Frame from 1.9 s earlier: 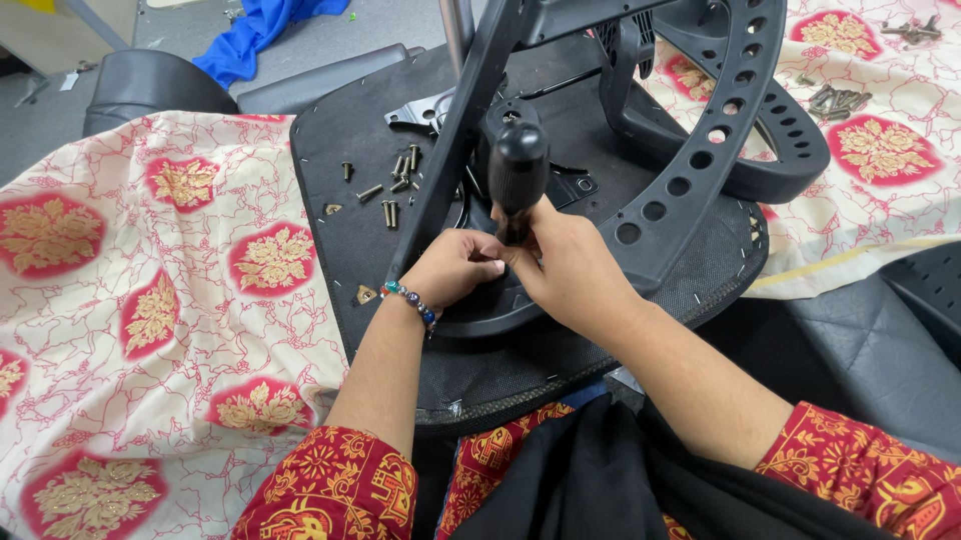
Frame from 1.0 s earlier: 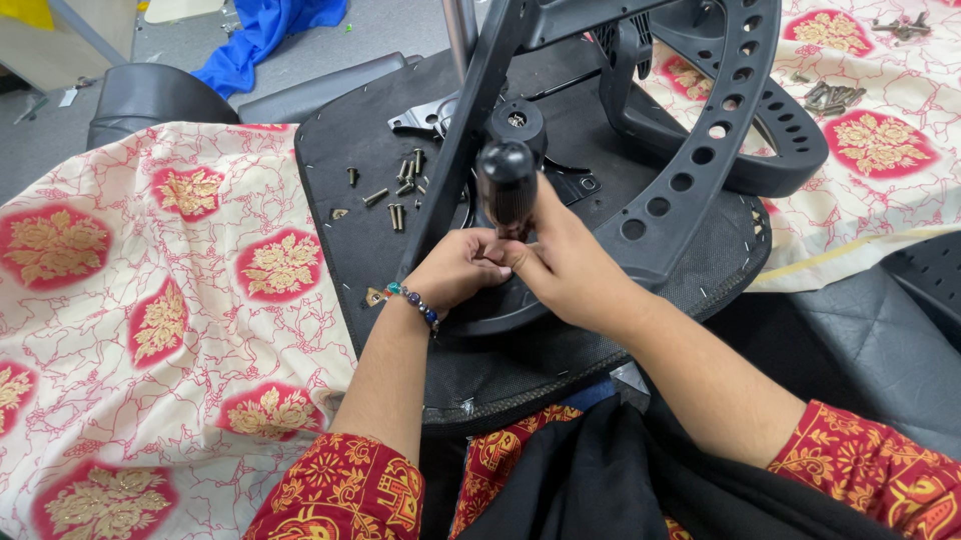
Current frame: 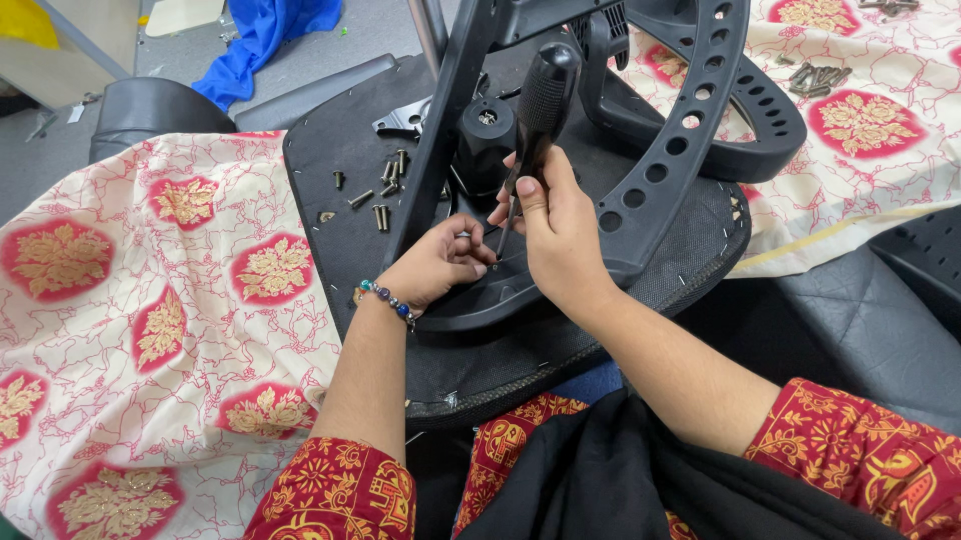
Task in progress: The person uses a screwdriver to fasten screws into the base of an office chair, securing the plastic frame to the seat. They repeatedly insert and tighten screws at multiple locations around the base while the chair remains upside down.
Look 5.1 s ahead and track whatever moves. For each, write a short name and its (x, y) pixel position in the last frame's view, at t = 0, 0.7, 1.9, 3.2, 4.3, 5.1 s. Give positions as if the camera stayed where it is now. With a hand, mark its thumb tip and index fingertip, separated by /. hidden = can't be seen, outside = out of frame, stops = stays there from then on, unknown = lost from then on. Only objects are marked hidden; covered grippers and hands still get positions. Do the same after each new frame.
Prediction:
black-handled screwdriver: (536, 132) (492, 166) (488, 230) (454, 186) (521, 162) (582, 190)
right hand: (524, 174)/(510, 164) (489, 223)/(493, 199) (468, 272)/(466, 251) (456, 234)/(438, 221) (489, 217)/(496, 194) (531, 231)/(541, 202)

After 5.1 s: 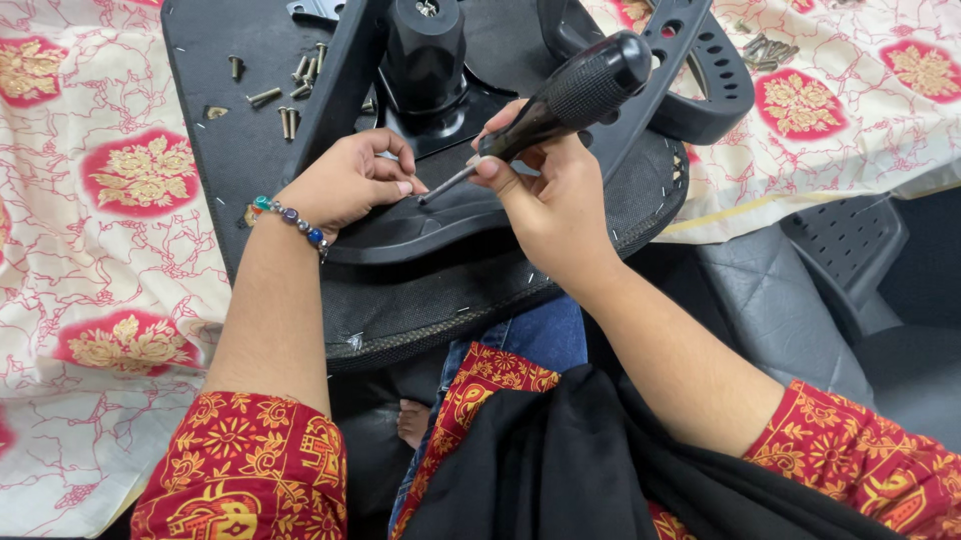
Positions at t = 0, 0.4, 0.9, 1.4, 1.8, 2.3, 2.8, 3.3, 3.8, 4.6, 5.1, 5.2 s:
black-handled screwdriver: (544, 120) (536, 129) (468, 191) (327, 223) (317, 203) (301, 204) (287, 206) (298, 201) (286, 202) (283, 179) (266, 187) (264, 184)
left hand: (409, 188)/(412, 172) (407, 189)/(411, 175) (409, 192)/(410, 176) (409, 211)/(415, 182) (400, 213)/(403, 186) (401, 207)/(403, 183) (403, 204)/(404, 181) (400, 204)/(401, 180) (401, 203)/(398, 180) (398, 200)/(394, 179) (391, 191)/(386, 172) (390, 188)/(385, 171)
right hand: (480, 161)/(496, 127) (464, 175)/(477, 137) (422, 220)/(422, 189) (370, 242)/(339, 198) (354, 225)/(327, 196) (362, 224)/(339, 154) (358, 218)/(334, 194) (344, 218)/(332, 194) (338, 213)/(316, 206) (327, 192)/(311, 167) (329, 184)/(306, 172) (328, 180)/(306, 171)

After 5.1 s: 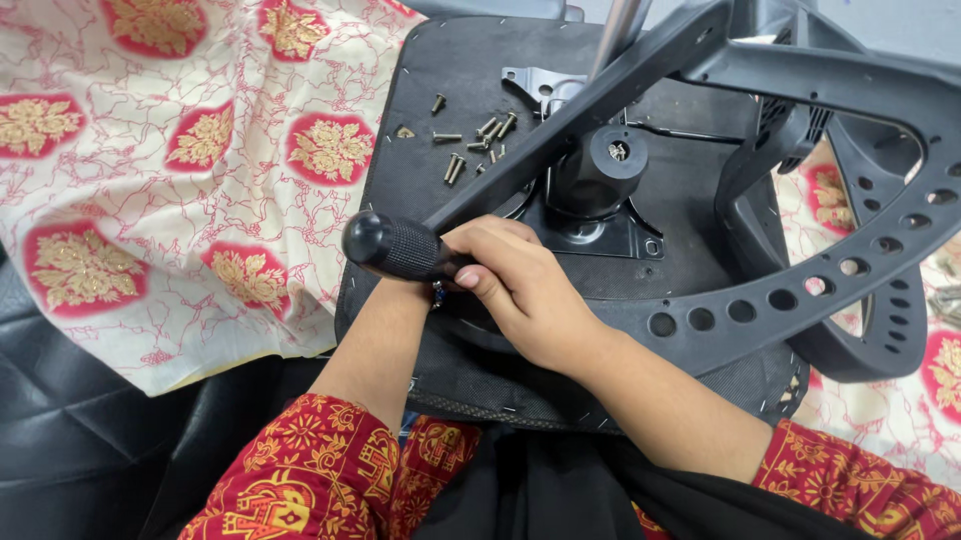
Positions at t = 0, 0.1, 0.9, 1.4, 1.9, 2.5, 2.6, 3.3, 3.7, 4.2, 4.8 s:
black-handled screwdriver: (410, 252) (409, 248) (435, 228) (445, 253) (420, 242) (445, 219) (448, 219) (496, 204) (466, 202) (453, 226) (543, 161)
left hand: (505, 251)/(509, 232) (505, 249)/(509, 231) (504, 247)/(506, 230) (502, 247)/(504, 233) (503, 258)/(510, 245) (521, 285)/(540, 267) (527, 287)/(544, 268) (538, 293)/(537, 285) (536, 278)/(543, 266) (523, 300)/(528, 290) (525, 297)/(535, 270)
right hand: (458, 272)/(446, 252) (459, 268)/(447, 249) (482, 254)/(467, 239) (491, 292)/(495, 245) (474, 274)/(455, 257) (455, 270)/(469, 241) (461, 273)/(479, 244) (507, 241)/(483, 249) (472, 256)/(471, 230) (491, 247)/(457, 256) (525, 230)/(518, 211)

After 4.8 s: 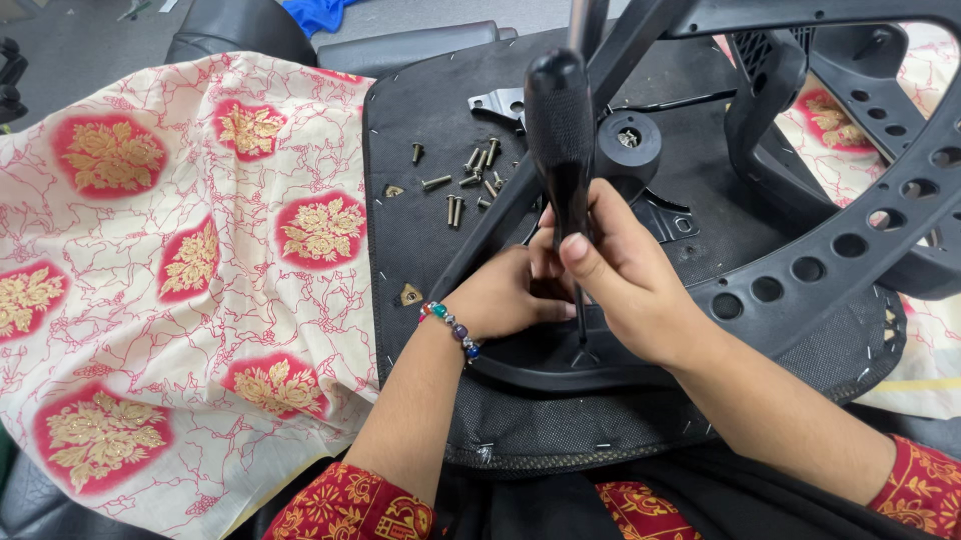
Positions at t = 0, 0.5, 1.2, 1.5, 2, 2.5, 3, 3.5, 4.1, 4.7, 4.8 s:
black-handled screwdriver: (565, 168) (600, 145) (615, 166) (653, 163) (633, 166) (630, 193) (618, 225) (603, 225) (579, 283) (584, 251) (578, 254)
left hand: (572, 314)/(573, 283) (571, 315)/(578, 299) (561, 316)/(561, 298) (572, 313)/(568, 295) (575, 312)/(576, 282) (553, 336)/(564, 309) (529, 332)/(530, 309) (536, 307)/(535, 297) (544, 323)/(532, 317) (531, 318)/(536, 312) (531, 317)/(536, 311)
right hand: (570, 242)/(550, 226) (591, 226)/(575, 198) (581, 223)/(574, 198) (615, 214)/(596, 197) (610, 220)/(595, 210) (596, 243)/(578, 219) (560, 282)/(561, 242) (550, 283)/(552, 244) (536, 324)/(535, 290) (540, 301)/(545, 271) (537, 303)/(539, 272)

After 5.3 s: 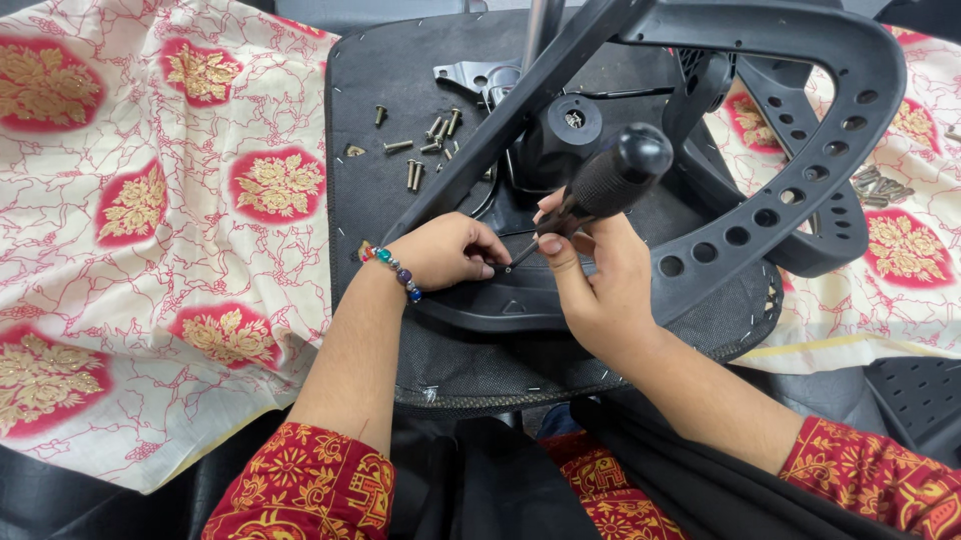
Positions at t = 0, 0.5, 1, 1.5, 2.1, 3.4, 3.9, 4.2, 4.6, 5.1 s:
black-handled screwdriver: (598, 189) (575, 199) (541, 233) (495, 244) (452, 274) (524, 214) (504, 235) (494, 232) (507, 221) (557, 216)
left hand: (490, 276)/(507, 264) (494, 273)/(506, 265) (494, 277)/(506, 262) (495, 279)/(490, 263) (496, 253)/(500, 261) (508, 267)/(499, 267) (501, 264)/(491, 254) (509, 284)/(511, 264) (508, 289)/(501, 270) (502, 275)/(502, 267)
right hand: (544, 232)/(548, 203) (534, 244)/(536, 213) (512, 265)/(519, 237) (496, 280)/(498, 253) (474, 295)/(473, 270) (503, 256)/(499, 239) (491, 268)/(494, 259) (483, 269)/(486, 245) (501, 258)/(498, 217) (520, 248)/(514, 219)

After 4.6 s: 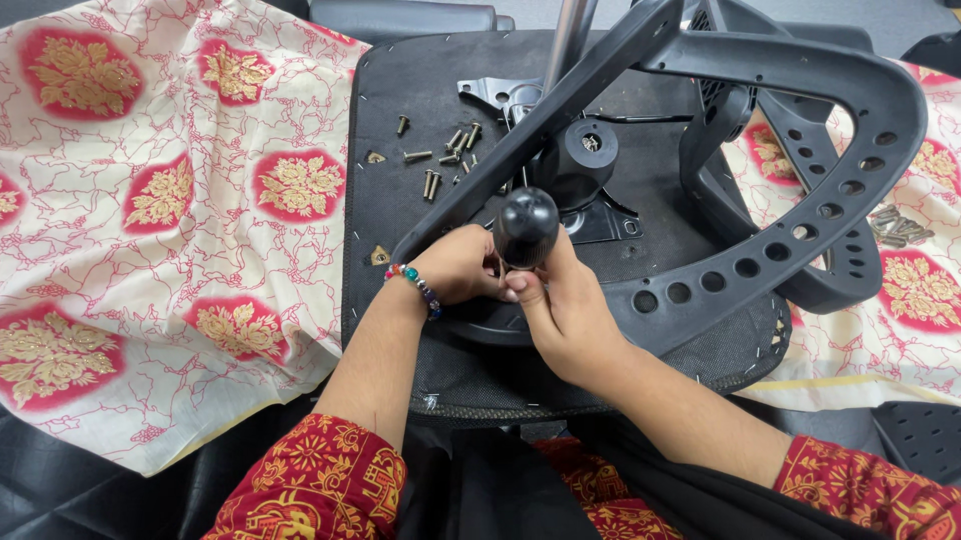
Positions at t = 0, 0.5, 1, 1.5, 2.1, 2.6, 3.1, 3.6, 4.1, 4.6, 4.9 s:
black-handled screwdriver: (524, 237) (573, 235) (584, 240) (594, 229) (563, 246) (594, 219) (612, 213) (603, 216) (547, 238) (417, 342) (461, 254)
left hand: (518, 303)/(513, 283) (513, 288)/(514, 281) (514, 287)/(515, 278) (514, 283)/(517, 276) (510, 285)/(501, 284) (507, 297)/(522, 275) (501, 287)/(527, 260) (505, 286)/(526, 258) (509, 287)/(525, 258) (507, 282)/(522, 269) (509, 288)/(516, 275)
right hand: (516, 272)/(516, 232) (534, 264)/(532, 235) (543, 266)/(540, 237) (550, 264)/(546, 236) (527, 271)/(522, 254) (550, 253)/(549, 229) (566, 244)/(567, 222) (560, 249)/(561, 224) (520, 272)/(520, 258) (464, 333)/(440, 313) (488, 272)/(452, 262)

